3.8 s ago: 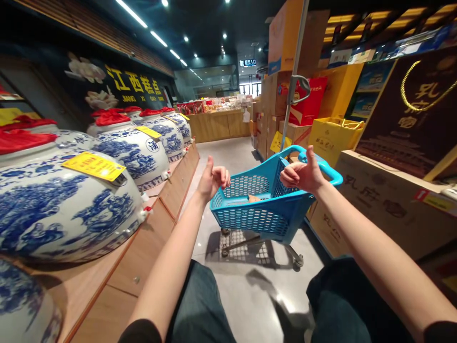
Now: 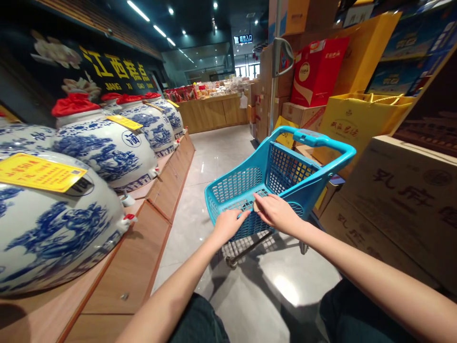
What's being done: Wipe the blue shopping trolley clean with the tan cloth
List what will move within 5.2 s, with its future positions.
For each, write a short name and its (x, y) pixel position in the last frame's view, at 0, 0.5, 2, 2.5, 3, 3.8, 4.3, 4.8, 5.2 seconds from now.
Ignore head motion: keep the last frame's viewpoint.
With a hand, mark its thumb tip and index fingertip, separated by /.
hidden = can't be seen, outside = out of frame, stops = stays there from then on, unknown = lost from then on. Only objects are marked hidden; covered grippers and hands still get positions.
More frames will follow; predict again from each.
tan cloth: (260, 203) (278, 203) (285, 199) (292, 194) (292, 192) (285, 190) (277, 197) (283, 192) (277, 195)
left hand: (250, 211)/(244, 221) (242, 219)/(240, 219) (246, 214)/(241, 223) (245, 214)/(240, 222) (253, 207)/(252, 212) (257, 200)/(251, 205) stops
right hand: (259, 211)/(252, 201) (268, 216)/(260, 201) (268, 215)/(264, 199) (273, 211)/(272, 192) (273, 207)/(270, 192) (284, 194)/(279, 182) (278, 199)/(272, 187) (283, 195)/(278, 184) (279, 202)/(271, 190)

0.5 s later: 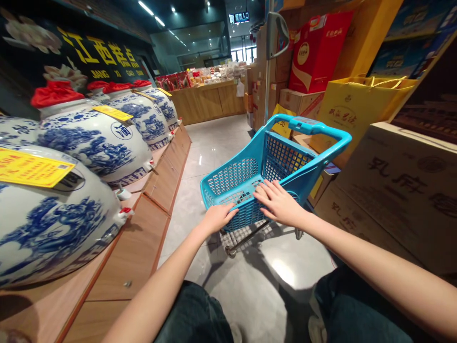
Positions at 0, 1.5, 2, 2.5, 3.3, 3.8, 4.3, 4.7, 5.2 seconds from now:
tan cloth: (271, 193) (279, 189) (286, 185) (285, 183) (278, 180) (270, 187) (275, 183) (269, 186) (273, 184)
left hand: (237, 210)/(235, 210) (241, 205)/(236, 214) (240, 205)/(235, 212) (247, 198)/(247, 203) (251, 191)/(246, 196) stops
right hand: (263, 206)/(255, 192) (262, 206)/(259, 190) (267, 201)/(266, 183) (267, 198)/(265, 183) (278, 184)/(274, 172) (272, 189)/(267, 177) (277, 185)/(273, 175) (273, 193)/(266, 180) (277, 188)/(271, 178)

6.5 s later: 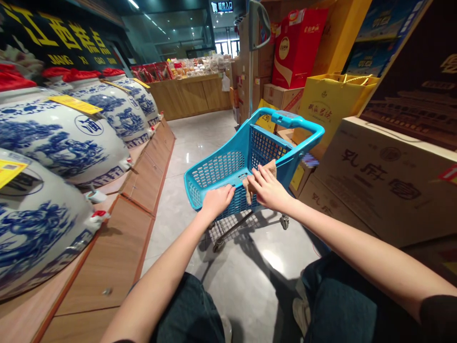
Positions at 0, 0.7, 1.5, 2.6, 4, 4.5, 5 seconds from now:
right hand: (258, 193)/(249, 176) (265, 179)/(258, 172) (256, 190)/(248, 181) (264, 179)/(260, 172) (267, 179)/(260, 167) (265, 184)/(256, 169) (267, 180)/(261, 167)

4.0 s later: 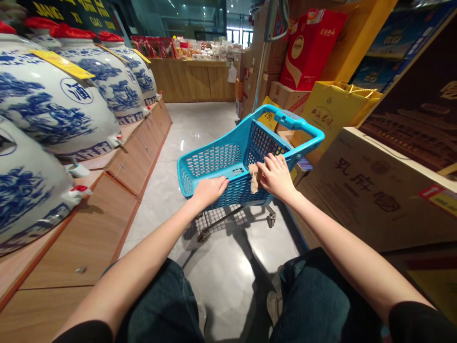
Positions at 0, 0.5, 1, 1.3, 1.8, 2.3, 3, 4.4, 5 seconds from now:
tan cloth: (257, 173) (255, 175) (257, 174) (249, 176) (251, 174) (255, 172) (253, 174) (246, 178) (258, 170)
right hand: (260, 177)/(256, 164) (258, 181)/(251, 164) (260, 177)/(256, 164) (254, 182)/(249, 168) (256, 180)/(251, 166) (262, 176)/(255, 164) (255, 184)/(249, 168) (250, 190)/(242, 173) (260, 177)/(258, 163)

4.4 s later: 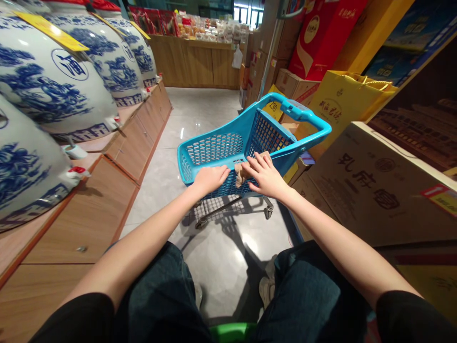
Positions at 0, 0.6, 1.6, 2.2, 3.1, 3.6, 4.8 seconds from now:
tan cloth: (248, 169) (260, 162) (274, 157) (260, 164) (260, 165) (262, 163) (257, 166)
right hand: (250, 181)/(244, 163) (261, 168)/(260, 154) (272, 163)/(270, 149) (264, 169)/(261, 155) (263, 167)/(262, 156) (268, 162)/(267, 151) (261, 167)/(261, 155)

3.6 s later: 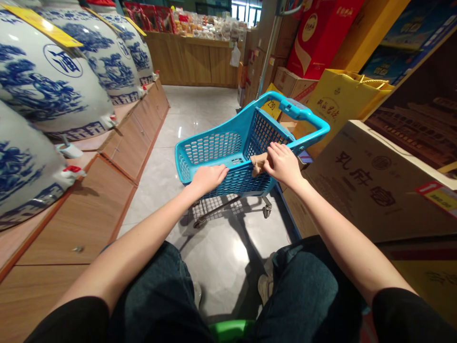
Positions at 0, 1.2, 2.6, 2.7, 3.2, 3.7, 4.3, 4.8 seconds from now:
tan cloth: (261, 162) (255, 165) (257, 165) (259, 164) (262, 162) (261, 163) (280, 153) (285, 154)
right hand: (266, 161)/(265, 150) (259, 166)/(260, 154) (257, 167)/(255, 154) (260, 165)/(260, 151) (271, 161)/(270, 146) (269, 162)/(269, 145) (267, 161)/(269, 146) (264, 166)/(263, 151)

